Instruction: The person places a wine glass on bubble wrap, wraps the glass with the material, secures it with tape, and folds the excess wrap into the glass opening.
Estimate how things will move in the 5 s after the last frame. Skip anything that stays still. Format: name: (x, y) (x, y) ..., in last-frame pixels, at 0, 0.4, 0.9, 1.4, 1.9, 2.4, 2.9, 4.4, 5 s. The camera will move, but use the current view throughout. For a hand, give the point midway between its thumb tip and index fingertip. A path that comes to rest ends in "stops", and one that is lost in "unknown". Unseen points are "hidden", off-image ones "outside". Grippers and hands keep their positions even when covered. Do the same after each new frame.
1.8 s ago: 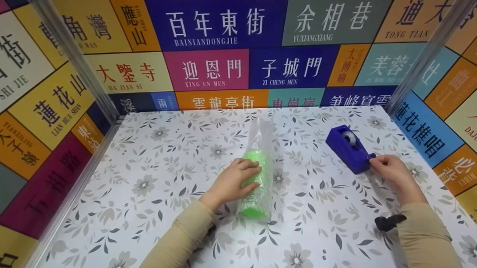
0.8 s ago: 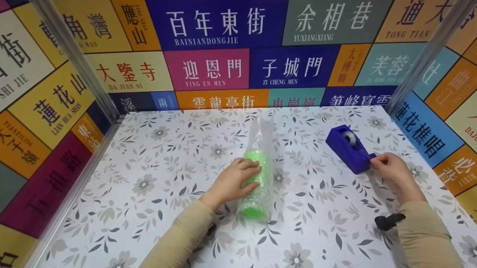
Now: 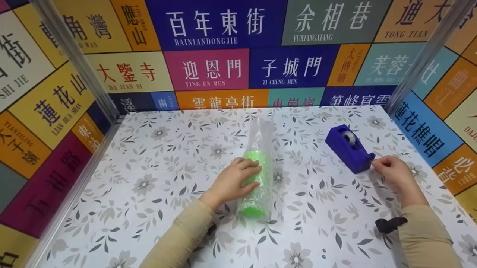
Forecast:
strip of clear tape: (372, 160) (371, 159) (343, 151) (310, 150) (279, 151) (263, 152) (258, 156) (256, 155) hidden
right hand: (376, 161) (374, 157) (350, 149) (316, 147) (285, 147) (269, 149) (265, 154) stops

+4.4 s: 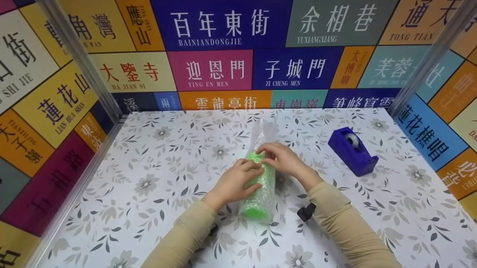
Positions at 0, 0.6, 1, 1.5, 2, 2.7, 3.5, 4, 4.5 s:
left hand: (268, 173) (269, 173) (270, 174) (270, 174) (270, 174) (269, 174) (259, 160) (251, 154) (252, 156)
right hand: (263, 154) (265, 153) (265, 153) (264, 152) (268, 154) (270, 154) (281, 151) (282, 155) (279, 156)

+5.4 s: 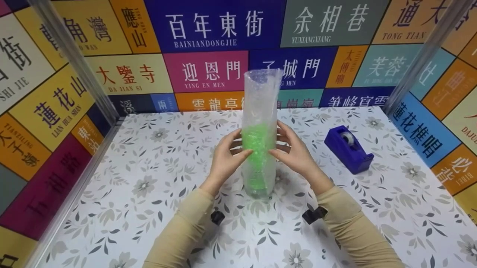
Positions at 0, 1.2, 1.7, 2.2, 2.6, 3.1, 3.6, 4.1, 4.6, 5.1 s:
left hand: (252, 136) (251, 138) (259, 143) (261, 144) (260, 144) (260, 145) (260, 145) (258, 147) (263, 145) (267, 145)
right hand: (277, 133) (280, 137) (279, 138) (280, 140) (279, 143) (270, 143) (268, 144) (269, 145) stops

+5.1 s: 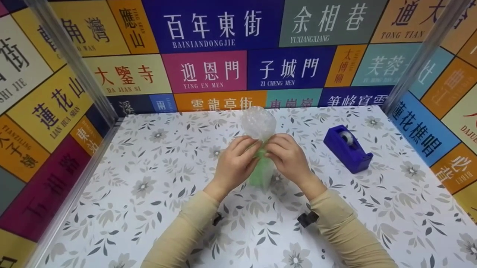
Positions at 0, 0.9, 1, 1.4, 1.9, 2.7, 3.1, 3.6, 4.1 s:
left hand: (266, 145) (264, 151) (264, 151) (264, 151) (260, 148) (269, 148) (268, 151) (264, 156) (266, 152)

